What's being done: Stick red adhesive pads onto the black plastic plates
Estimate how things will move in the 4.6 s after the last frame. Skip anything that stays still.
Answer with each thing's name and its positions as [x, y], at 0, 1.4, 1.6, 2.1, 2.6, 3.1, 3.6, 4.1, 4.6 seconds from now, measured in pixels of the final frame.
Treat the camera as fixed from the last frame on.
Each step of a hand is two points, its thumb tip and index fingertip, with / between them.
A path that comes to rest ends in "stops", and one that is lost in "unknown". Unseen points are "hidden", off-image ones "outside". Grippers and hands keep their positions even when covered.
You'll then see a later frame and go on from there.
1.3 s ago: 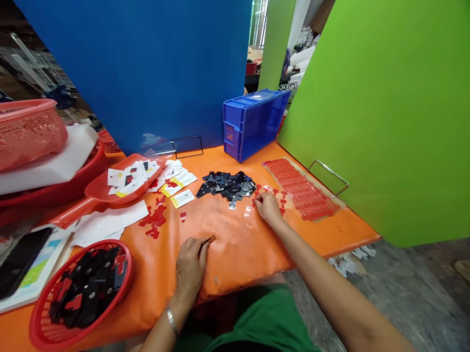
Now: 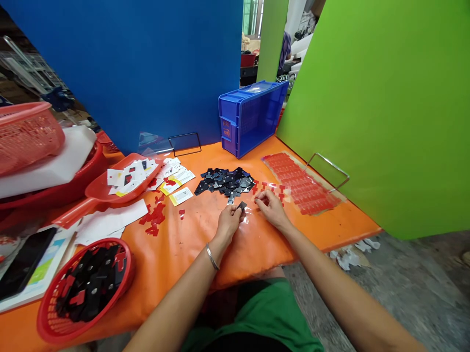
black plastic plate: [240, 208] [229, 239] [229, 238] [228, 239] [229, 238] [230, 239] [231, 239] [229, 239] [233, 242]
red adhesive pad: [256, 199] [233, 240] [233, 239] [233, 240] [232, 240] [233, 238] [232, 238] [231, 236] [235, 240]
left hand: [243, 207]/[242, 209] [233, 246]/[234, 238] [232, 246]/[234, 238] [232, 246]/[234, 238] [232, 242]/[234, 238] [233, 242]/[236, 239] stops
right hand: [257, 199]/[260, 201] [233, 240]/[236, 240] [233, 241]/[236, 240] [234, 241]/[236, 240] [234, 241]/[235, 241] [237, 234]/[238, 235] [235, 234]/[238, 236] [234, 234]/[235, 237] [234, 231]/[238, 243]

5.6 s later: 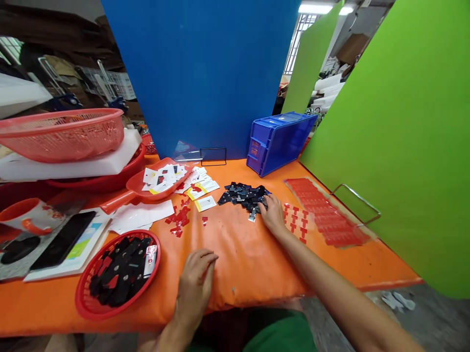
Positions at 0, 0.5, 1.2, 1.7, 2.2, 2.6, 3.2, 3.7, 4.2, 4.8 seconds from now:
black plastic plate: hidden hidden [272, 205] [271, 206] [275, 205] [260, 231] [238, 258] [244, 247] [279, 220] [279, 220]
red adhesive pad: hidden hidden hidden hidden hidden hidden hidden [291, 225] [296, 225] [307, 227]
left hand: [211, 261]/[219, 256] [219, 263]/[227, 258] [219, 265]/[226, 258] [220, 264]/[227, 259] [221, 264]/[227, 260] [226, 258]/[228, 251] [234, 258]/[238, 255] [248, 248]/[244, 250] [279, 219]/[280, 220] [279, 220]/[282, 221]
right hand: [261, 202]/[261, 196] [253, 192]/[261, 188] [235, 205]/[245, 196] [269, 209]/[272, 208] [281, 202]/[276, 203] [268, 224]/[268, 228] [290, 233]/[286, 231] [296, 227]/[293, 226] [298, 227]/[294, 222] [308, 224]/[312, 226]

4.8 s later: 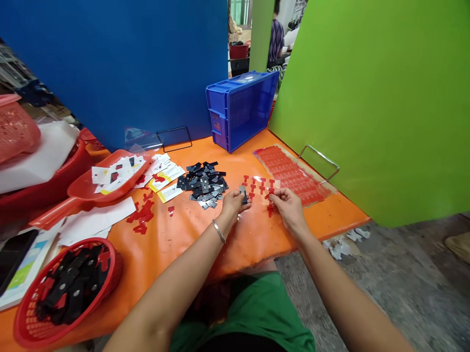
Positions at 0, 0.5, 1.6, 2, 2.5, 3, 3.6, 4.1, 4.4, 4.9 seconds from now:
black plastic plate: [243, 196] [232, 241] [231, 242] [231, 241] [232, 243] [232, 243] [233, 244] [231, 245] [156, 239] [66, 271]
red adhesive pad: [269, 197] [239, 238] [236, 242] [235, 241] [235, 239] [234, 239] [236, 239] [235, 238] [164, 233] hidden
left hand: [245, 195]/[247, 196] [234, 249]/[236, 241] [239, 247]/[238, 240] [237, 243]/[238, 241] [239, 241]/[239, 242] [239, 241]/[238, 242] [238, 242]/[239, 243] [236, 244]/[238, 243] [157, 244]/[166, 232] [70, 272]/[78, 256]
right hand: [270, 194]/[275, 194] [236, 238]/[242, 237] [234, 240]/[240, 239] [234, 241]/[239, 240] [239, 235]/[240, 237] [237, 234]/[240, 237] [238, 232]/[238, 233] [240, 224]/[240, 238] [230, 235]/[234, 241] [204, 208]/[205, 209]

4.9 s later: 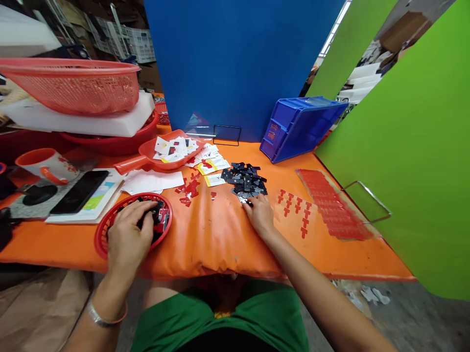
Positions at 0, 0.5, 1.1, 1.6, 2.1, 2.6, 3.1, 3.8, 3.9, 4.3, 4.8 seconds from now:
black plastic plate: [248, 202] [243, 204] [249, 239] [259, 244] [271, 240] [274, 242] [296, 220] [294, 220] [295, 220] [287, 232] [276, 240]
red adhesive pad: hidden hidden [304, 231] [304, 231] [304, 231] [304, 231] [304, 231] [309, 232] [320, 229] [300, 238] [282, 243]
clear sheet with red pads: [293, 210] [293, 210] [293, 210] [296, 210] [304, 210] [304, 210] [301, 210] [300, 210] [300, 211] [295, 210] [295, 210]
left hand: [153, 211]/[157, 202] [211, 228]/[213, 226] [248, 236]/[245, 234] [265, 241]/[256, 246] [266, 242]/[267, 242] [279, 242]/[274, 244] [299, 222]/[297, 222] [299, 221]/[299, 218] [300, 221]/[301, 219] [286, 240]/[290, 232] [278, 250]/[281, 241]
right hand: [246, 203]/[246, 204] [250, 210]/[249, 213] [255, 242]/[252, 241] [307, 224]/[307, 225] [280, 235]/[276, 238] [294, 233]/[292, 233] [309, 230]/[309, 232] [318, 229]/[318, 231] [325, 228]/[325, 230] [301, 238]/[305, 239] [282, 241]/[285, 242]

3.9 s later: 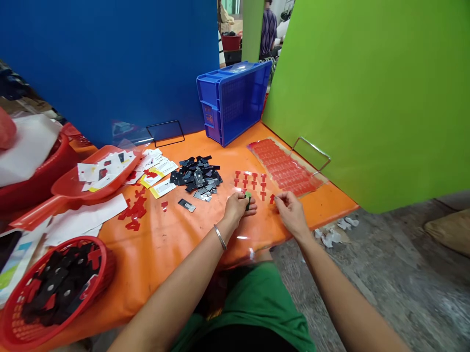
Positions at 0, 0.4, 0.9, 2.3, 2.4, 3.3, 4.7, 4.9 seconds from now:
black plastic plate: [248, 200] [239, 218] [231, 230] [231, 230] [231, 230] [230, 231] [229, 231] [208, 229]
red adhesive pad: [272, 199] [250, 219] [236, 230] [236, 229] [236, 229] [234, 229] [233, 226] [214, 221]
left hand: [252, 199]/[252, 197] [239, 226]/[241, 216] [234, 239]/[236, 228] [234, 239]/[235, 228] [233, 239]/[235, 228] [233, 231]/[234, 229] [233, 230]/[236, 227] [206, 227]/[213, 219]
right hand: [275, 197]/[276, 200] [247, 220]/[254, 219] [233, 230]/[239, 228] [233, 230]/[240, 228] [232, 230]/[239, 228] [236, 230]/[237, 229] [238, 216]/[239, 227] [232, 223]/[236, 230]

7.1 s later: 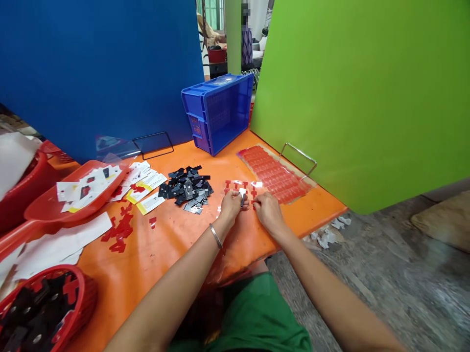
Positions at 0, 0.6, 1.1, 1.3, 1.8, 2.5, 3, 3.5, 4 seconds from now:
black plastic plate: [243, 198] [239, 199] [216, 246] stops
red adhesive pad: [254, 203] [269, 197] [222, 246] [218, 248] [216, 248] stops
clear sheet with red pads: [242, 192] [240, 194] [236, 199] stops
left hand: [245, 195]/[244, 195] [243, 195]/[242, 196] [213, 259]/[213, 247] [215, 258]/[215, 247] [214, 259]/[214, 247] [216, 258]/[214, 247] [215, 257]/[213, 248] [213, 251]/[213, 248] [214, 251]/[214, 247]
right hand: [257, 203]/[254, 205] [268, 196]/[271, 197] [217, 248]/[225, 244] [214, 251]/[221, 246] [213, 250]/[219, 247] [214, 250]/[219, 247] [213, 250]/[219, 247] [212, 251]/[217, 248] [216, 243]/[218, 245]

